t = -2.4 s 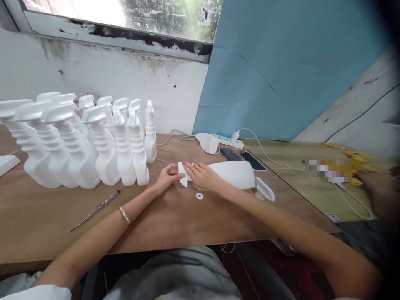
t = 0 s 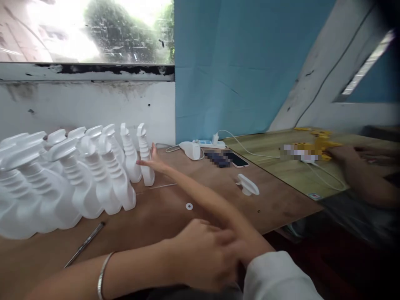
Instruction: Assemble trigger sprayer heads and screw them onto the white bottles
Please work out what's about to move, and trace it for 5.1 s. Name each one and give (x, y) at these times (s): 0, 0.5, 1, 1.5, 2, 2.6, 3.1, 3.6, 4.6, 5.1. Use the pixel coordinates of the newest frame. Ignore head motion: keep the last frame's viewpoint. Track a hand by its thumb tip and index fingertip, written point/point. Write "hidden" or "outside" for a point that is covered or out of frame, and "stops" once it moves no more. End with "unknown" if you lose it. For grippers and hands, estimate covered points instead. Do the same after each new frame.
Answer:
white trigger sprayer head: (248, 185) (241, 178) (172, 189) (172, 190) (166, 189) (165, 191) (166, 191) stops
thin white dip tube: (162, 186) (162, 186) (162, 186) (162, 186) (162, 186) (162, 186) (162, 186) (162, 186) (170, 185) (178, 184)
left hand: (238, 260)/(240, 249) (185, 215)/(191, 207) (175, 196)/(173, 199) (173, 194)/(168, 194) (167, 192)/(166, 191) (167, 194)/(166, 192) (167, 195)/(166, 193) (167, 195)/(168, 194) stops
right hand: (137, 162)/(152, 142) (241, 185)/(241, 181) (172, 184)/(169, 183) (171, 184)/(168, 185) (165, 197)/(163, 188) (170, 196)/(170, 193) (171, 194)/(170, 193) (170, 194)/(170, 193) (185, 180)/(187, 182) (190, 180)/(189, 181)

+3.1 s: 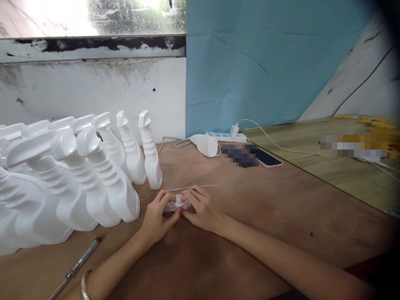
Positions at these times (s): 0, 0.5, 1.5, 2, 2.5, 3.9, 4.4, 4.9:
thin white dip tube: (191, 187) (191, 187) (180, 189) (190, 188) (203, 163) (206, 171) (195, 154) (200, 163)
right hand: (183, 206)/(182, 204) (182, 205)/(181, 203) (200, 184)/(201, 186) (206, 184)/(205, 184) (198, 179)/(194, 182) (185, 193)/(186, 191) (184, 192)/(180, 189) (182, 193)/(181, 192)

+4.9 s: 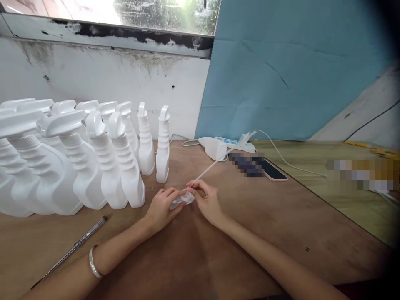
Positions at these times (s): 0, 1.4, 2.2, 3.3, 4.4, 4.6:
thin white dip tube: (214, 163) (214, 176) (208, 175) (198, 170) (202, 162) (199, 170)
slim metal screwdriver: (74, 248) (74, 248) (74, 248) (248, 203) (263, 217) (263, 217)
white plastic bottle: (214, 148) (214, 148) (214, 148) (214, 148) (300, 81) outside
right hand: (190, 189)/(189, 188) (188, 192)/(185, 193) (129, 245)/(123, 241) (249, 208)/(253, 210) unknown

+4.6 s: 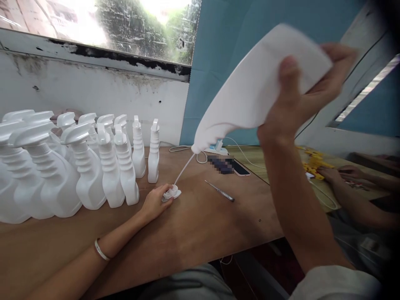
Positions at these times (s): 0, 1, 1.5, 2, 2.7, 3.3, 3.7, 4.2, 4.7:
white trigger sprayer head: (172, 193) (170, 188) (167, 186) (165, 185) (164, 184) (165, 185) (163, 184) (163, 183) (162, 188)
white plastic bottle: (256, 88) (208, 161) (208, 177) (207, 177) (207, 177) (209, 173) (207, 175) (206, 171) (208, 181)
left hand: (172, 198)/(173, 189) (171, 189)/(166, 182) (167, 183)/(166, 182) (167, 183)/(165, 181) (164, 181)/(162, 180) (166, 183)/(165, 180) (163, 181)/(162, 180) (161, 180)/(162, 180) (171, 187)/(165, 182)
right hand: (278, 69)/(282, 57) (238, 164)/(237, 150) (225, 178)/(233, 174) (223, 183)/(224, 170) (225, 177)/(230, 177) (230, 173)/(229, 171) (227, 178)/(229, 176) (224, 182)/(227, 167) (225, 175)/(229, 177)

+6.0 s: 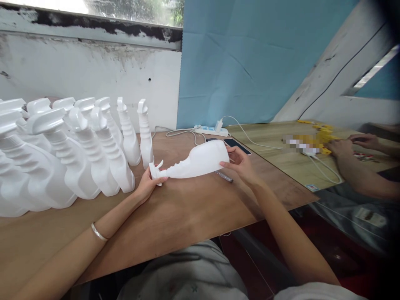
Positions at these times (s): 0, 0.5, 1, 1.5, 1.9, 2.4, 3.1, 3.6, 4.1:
white trigger sprayer head: (156, 172) (153, 172) (154, 172) (155, 172) (155, 174) (155, 173) (157, 175) (168, 169) (184, 103)
white plastic bottle: (201, 160) (199, 159) (201, 165) (203, 163) (204, 167) (204, 167) (205, 167) (223, 167) (180, 150)
left hand: (167, 177)/(161, 166) (163, 171)/(160, 166) (166, 177)/(161, 168) (165, 173)/(161, 169) (166, 175)/(160, 170) (164, 173)/(160, 170) (164, 171)/(164, 172) (179, 165)/(171, 165) (173, 197)/(174, 186)
right hand: (221, 163)/(227, 155) (221, 162)/(223, 153) (227, 152)/(225, 160) (220, 169)/(224, 152) (217, 163)/(220, 163) (221, 162)/(219, 161) (224, 165)/(222, 158) (189, 174)/(179, 153) (173, 124)/(177, 116)

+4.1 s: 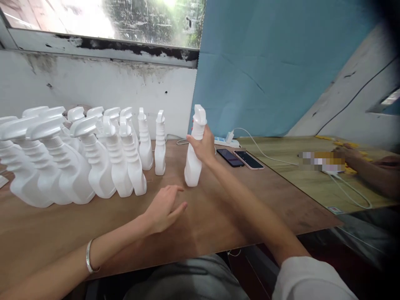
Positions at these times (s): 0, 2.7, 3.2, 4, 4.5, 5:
white trigger sprayer head: (199, 115) (169, 115) stops
white plastic bottle: (194, 158) (170, 146) stops
white plastic bottle: (136, 169) (190, 187) (181, 172) (172, 175) stops
white trigger sprayer head with tube: (125, 128) (216, 161) (218, 156) (218, 155) (270, 155) (165, 217)
left hand: (185, 203)/(186, 192) (182, 205)/(185, 189) (163, 176)/(161, 166) (156, 171)/(163, 172) (164, 174)/(164, 171) (167, 176)/(163, 176)
right hand: (189, 134)/(193, 126) (213, 157)/(208, 163) (215, 155)/(207, 159) (206, 159)/(205, 158) (251, 152)/(261, 146) (175, 215)/(164, 202)

